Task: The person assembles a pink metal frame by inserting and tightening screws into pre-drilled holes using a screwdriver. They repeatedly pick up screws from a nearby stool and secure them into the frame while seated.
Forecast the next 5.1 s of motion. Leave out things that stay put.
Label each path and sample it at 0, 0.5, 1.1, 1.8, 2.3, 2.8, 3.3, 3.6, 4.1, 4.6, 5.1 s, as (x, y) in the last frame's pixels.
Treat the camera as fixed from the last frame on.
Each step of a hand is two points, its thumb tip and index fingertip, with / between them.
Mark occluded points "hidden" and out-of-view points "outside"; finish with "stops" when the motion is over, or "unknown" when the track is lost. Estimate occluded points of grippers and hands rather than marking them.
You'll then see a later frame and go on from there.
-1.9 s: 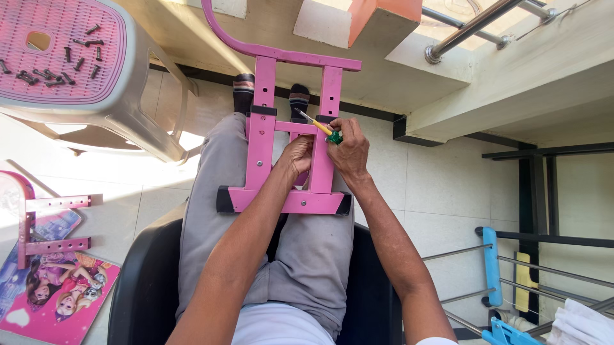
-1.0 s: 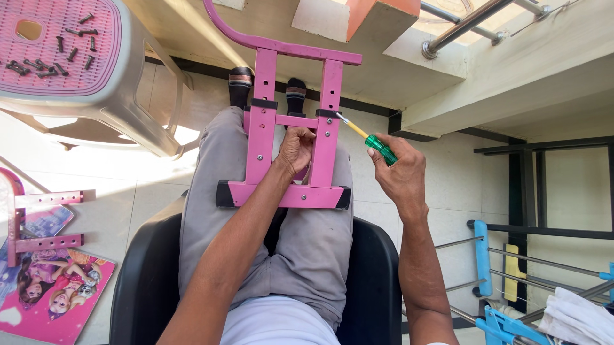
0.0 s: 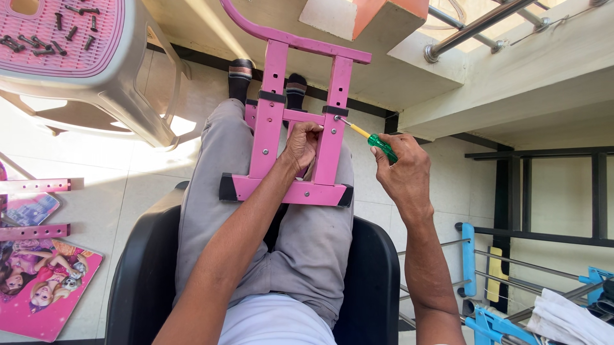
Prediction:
green and yellow screwdriver: (371, 138) (368, 139) (367, 126) (371, 118) (369, 122) (369, 124) (371, 124) (369, 123) (371, 124) (368, 124) (366, 124)
left hand: (318, 125)/(318, 127) (319, 125)/(320, 127) (319, 126)/(320, 128) (322, 113)/(329, 121) (328, 113)/(332, 123) stops
right hand: (373, 149)/(380, 137) (371, 155)/(373, 140) (369, 135)/(379, 120) (375, 115)/(388, 94) (370, 121)/(383, 95) (369, 124)/(381, 101) (374, 124)/(388, 101) (374, 122)/(382, 106) (379, 124)/(380, 110) (369, 127)/(384, 111) (372, 122)/(375, 108)

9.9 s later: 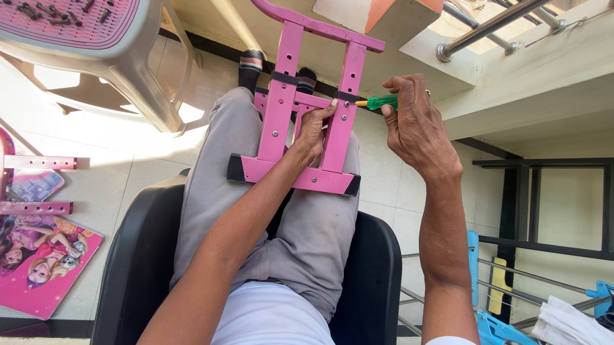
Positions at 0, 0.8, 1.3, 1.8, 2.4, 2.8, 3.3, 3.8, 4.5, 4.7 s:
green and yellow screwdriver: (373, 103) (374, 102) (372, 102) (371, 102) (370, 100) (375, 100) (372, 101) (374, 99) (386, 100) (389, 101)
silver screw: (347, 104) (348, 104) (348, 103) (348, 104) (347, 104) (349, 105) (349, 104) (349, 104) (359, 103) (365, 106)
right hand: (383, 104)/(388, 87) (373, 107)/(390, 89) (372, 106)/(378, 93) (369, 105)/(378, 82) (370, 103)/(374, 90) (378, 99)/(388, 71) (376, 100)/(379, 81) (377, 99)/(389, 82) (398, 105)/(391, 75) (393, 106)/(394, 91)

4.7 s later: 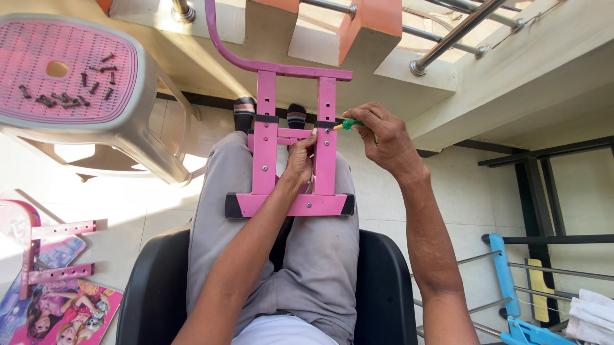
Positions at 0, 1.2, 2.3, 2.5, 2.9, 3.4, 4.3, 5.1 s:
right hand: (353, 127)/(348, 114) (335, 130)/(335, 118) (336, 129)/(344, 112) (349, 120)/(363, 101) (345, 126)/(351, 102) (350, 107)/(367, 107) (363, 119)/(368, 116) (356, 125)/(366, 112)

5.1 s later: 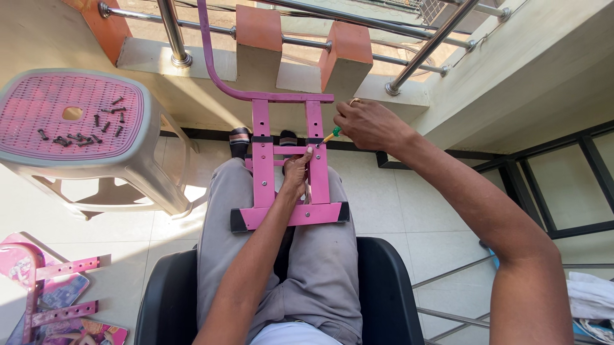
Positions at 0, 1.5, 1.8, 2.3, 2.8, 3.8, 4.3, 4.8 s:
right hand: (341, 136)/(348, 124) (340, 135)/(358, 138) (339, 135)/(355, 135) (346, 136)/(351, 138) stops

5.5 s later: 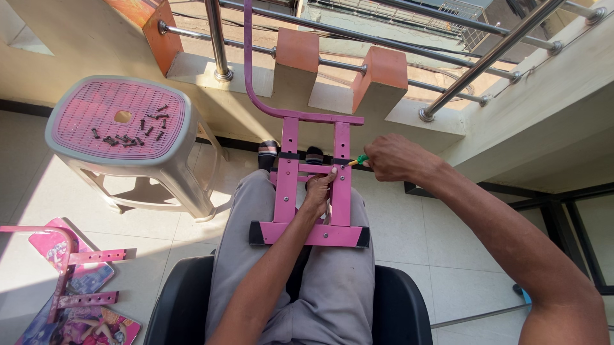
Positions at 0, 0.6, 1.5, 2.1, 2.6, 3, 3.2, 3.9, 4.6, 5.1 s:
green and yellow screwdriver: (361, 159) (360, 160) (359, 161) (361, 146) (343, 162) (319, 165) stops
left hand: (336, 169)/(337, 174) (336, 170)/(337, 174) (336, 169)/(337, 174) (335, 176)/(339, 177) (279, 138)/(283, 142) (279, 136)/(292, 141) (276, 134)/(291, 139) (275, 134)/(290, 138) (275, 136)/(295, 140) (275, 140)/(294, 142)
right hand: (366, 166)/(383, 168) (365, 166)/(382, 169) (362, 161)/(382, 166) (377, 150)/(374, 165) (331, 176)/(335, 175) (318, 175)/(320, 166) stops

